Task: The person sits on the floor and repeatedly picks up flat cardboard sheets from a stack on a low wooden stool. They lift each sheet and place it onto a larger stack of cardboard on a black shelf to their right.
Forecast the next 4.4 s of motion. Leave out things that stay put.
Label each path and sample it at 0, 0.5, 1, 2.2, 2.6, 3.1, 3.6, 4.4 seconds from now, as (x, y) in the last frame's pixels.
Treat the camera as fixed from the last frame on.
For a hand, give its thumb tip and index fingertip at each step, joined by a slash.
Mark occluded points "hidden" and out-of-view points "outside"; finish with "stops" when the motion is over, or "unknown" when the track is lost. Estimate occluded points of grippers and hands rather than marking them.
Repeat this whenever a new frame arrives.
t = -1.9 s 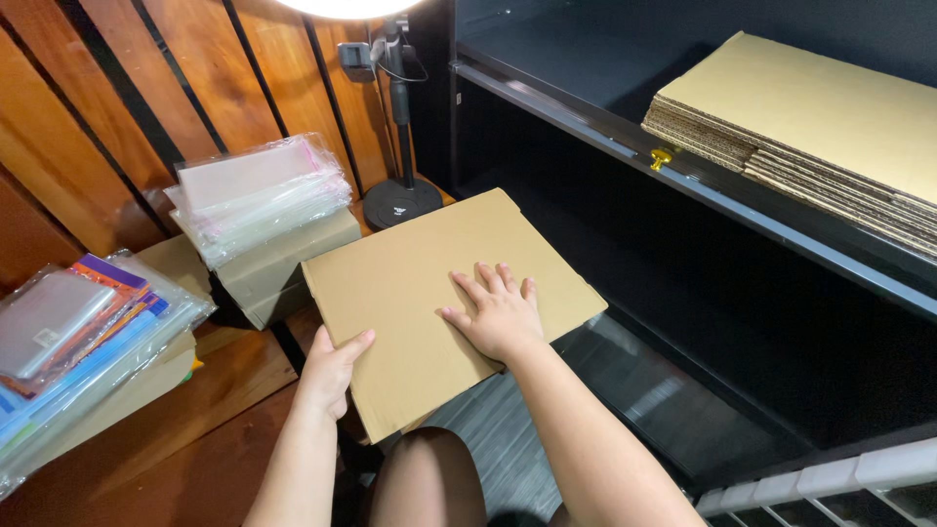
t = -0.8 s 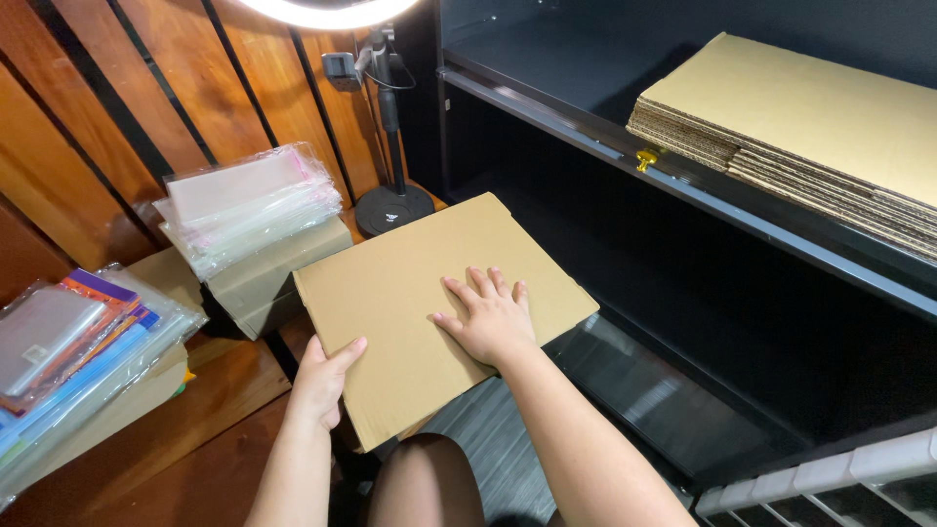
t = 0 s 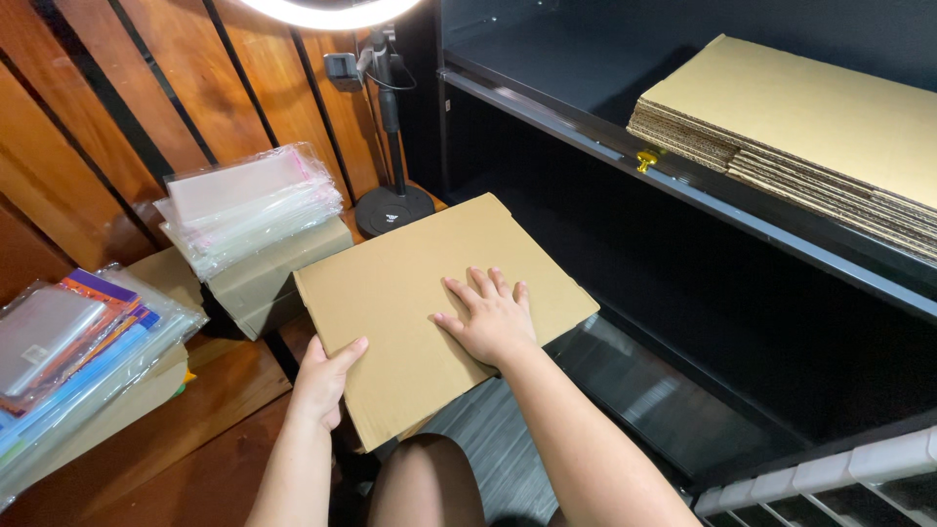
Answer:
large flat cardboard sheet: (439, 310) (440, 311) (440, 310) (438, 312) (436, 309) (436, 303) (441, 279) (714, 110)
left hand: (367, 349)/(345, 336) (366, 348)/(343, 336) (366, 348)/(345, 336) (363, 345)/(339, 335) (360, 380)/(308, 351) (359, 376)/(315, 341) (312, 365)/(286, 327) (530, 185)/(498, 134)

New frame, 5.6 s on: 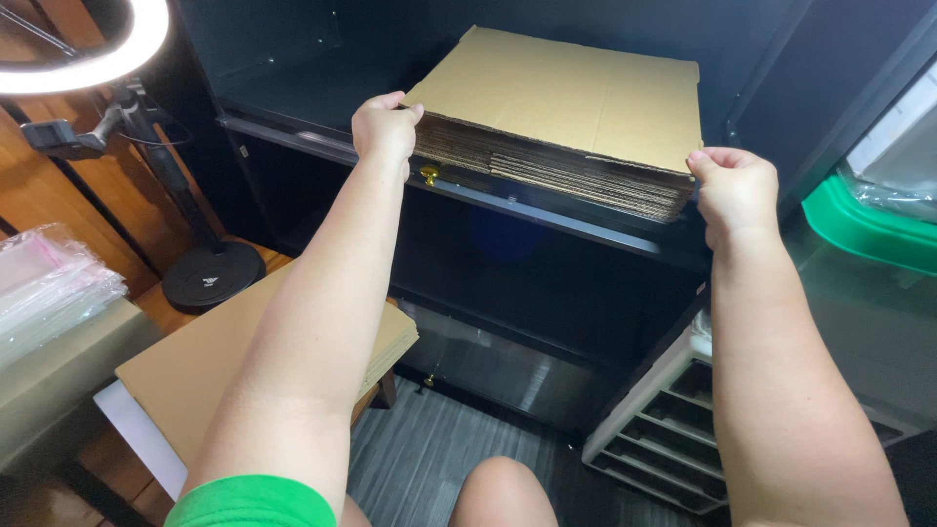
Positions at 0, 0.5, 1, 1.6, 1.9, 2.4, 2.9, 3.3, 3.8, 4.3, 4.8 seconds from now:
large flat cardboard sheet: (564, 91) (564, 109) (563, 113) (551, 107) stops
left hand: (423, 114)/(404, 98) (428, 125)/(411, 112) (432, 122)/(412, 115) (400, 189)/(378, 177) (236, 364)/(216, 350) (236, 460)/(165, 448) (235, 428)/(159, 415) (219, 425)/(157, 415) (218, 425)/(168, 423) stops
right hand: (690, 153)/(694, 157) (688, 165)/(686, 173) (688, 172)/(693, 173) (679, 191)/(691, 172) (502, 268)/(501, 255) (382, 334)/(393, 313) (388, 331)/(402, 320) (371, 351)/(377, 328) (371, 356)/(373, 335) stops

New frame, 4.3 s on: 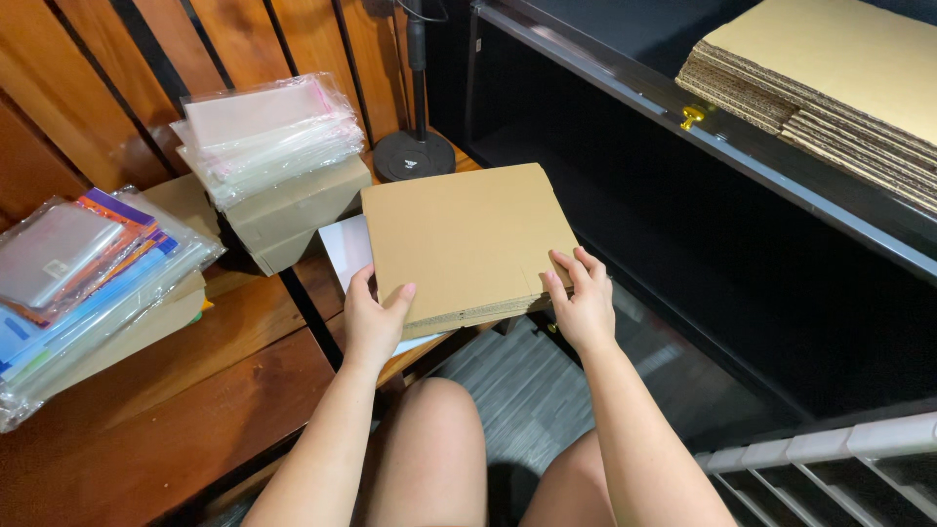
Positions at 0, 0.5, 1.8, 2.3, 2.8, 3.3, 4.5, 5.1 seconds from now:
left hand: (417, 291)/(375, 273) (414, 291)/(375, 273) (415, 290)/(375, 273) (415, 292)/(377, 277) (402, 277)/(369, 255) (408, 287)/(369, 261) stops
right hand: (549, 282)/(556, 264) (550, 283)/(556, 264) (548, 283)/(558, 263) (546, 284)/(592, 266) (566, 269)/(583, 260) (572, 270)/(583, 261) (580, 273)/(587, 267) (582, 273)/(585, 264)

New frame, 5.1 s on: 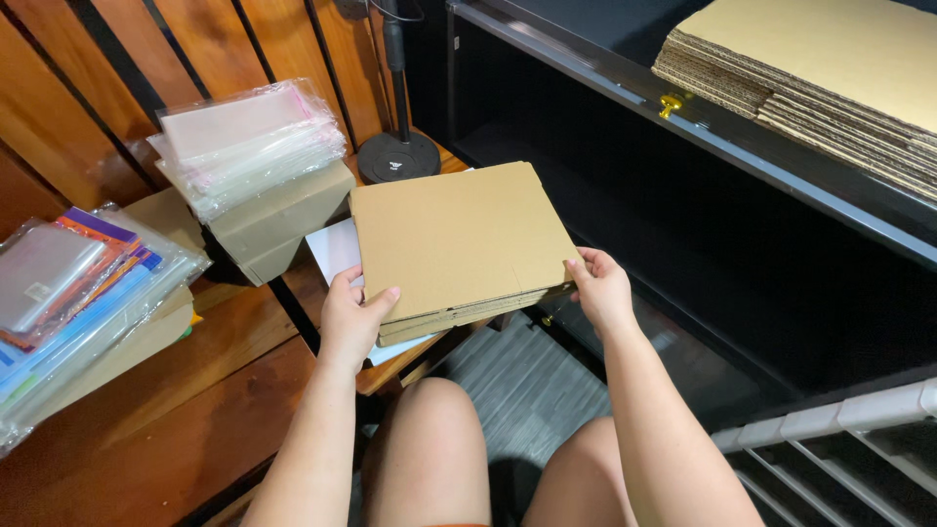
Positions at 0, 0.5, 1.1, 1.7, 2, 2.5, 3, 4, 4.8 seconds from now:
medium flat cardboard sheet: (460, 240) (469, 230) (559, 140) (852, 14) (916, 16) (899, 46) (907, 51) (907, 52) (887, 73)
left hand: (396, 297)/(362, 277) (391, 303)/(342, 271) (461, 255)/(385, 168) (696, 93)/(688, 29) (761, 67)/(752, 38) (762, 52)/(750, 21) (750, 47)/(749, 38) (725, 43)/(735, 39) (702, 97)/(711, 52)
right hand: (569, 266)/(572, 258) (590, 262)/(596, 252) (762, 214)/(759, 193) outside outside outside outside outside outside

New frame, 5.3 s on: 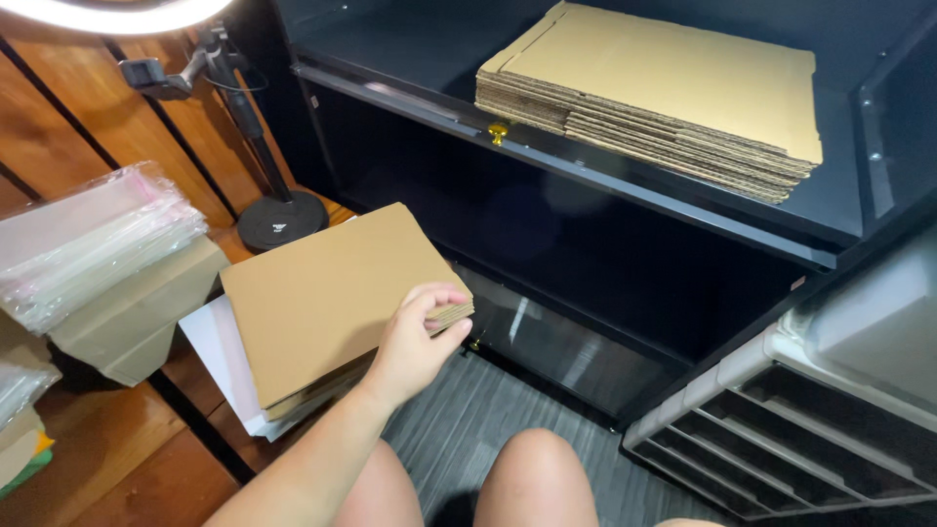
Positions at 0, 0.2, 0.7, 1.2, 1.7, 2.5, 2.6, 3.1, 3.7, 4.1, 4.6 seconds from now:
small flat cardboard sheet: (343, 297) (343, 297) (343, 297) (343, 297) (245, 339) (263, 322) (264, 323) (268, 326) (269, 318) (249, 315) (235, 314)
left hand: (472, 335)/(465, 312) (448, 373)/(444, 351) (317, 374)/(308, 356) (239, 394)/(228, 381) (270, 396)/(258, 378) (305, 400)/(263, 365) (305, 401)/(261, 367) (299, 392)/(253, 363) (286, 357)/(265, 341) (277, 353)/(255, 339) (276, 353)/(250, 341)

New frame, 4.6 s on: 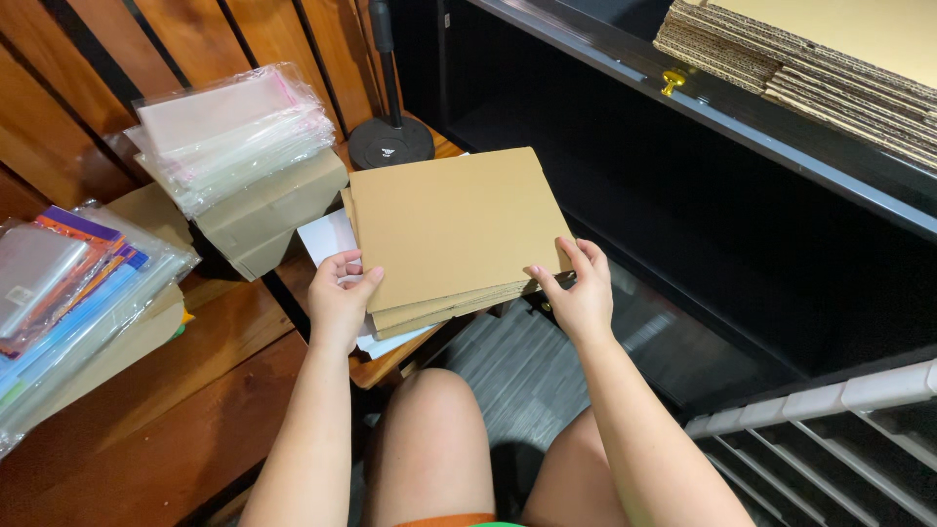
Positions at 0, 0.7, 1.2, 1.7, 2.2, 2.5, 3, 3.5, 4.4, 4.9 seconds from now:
small flat cardboard sheet: (458, 227) (457, 229) (457, 229) (458, 228) (458, 228) (460, 228) (459, 226) (460, 210) (456, 147) (651, 14)
left hand: (384, 274)/(359, 257) (382, 274)/(359, 258) (383, 274)/(358, 258) (384, 275)/(359, 259) (384, 274)/(360, 261) (383, 274)/(361, 266) (373, 278)/(353, 268) (392, 279)/(358, 253) (333, 227)/(284, 202) (472, 106)/(423, 66)
right hand: (533, 278)/(563, 248) (536, 278)/(561, 249) (537, 279)/(563, 249) (536, 278)/(563, 248) (536, 279)/(563, 249) (550, 271)/(582, 251) (568, 262)/(578, 248) (581, 248)/(589, 237) (628, 177)/(641, 167) (869, 115)/(887, 77)

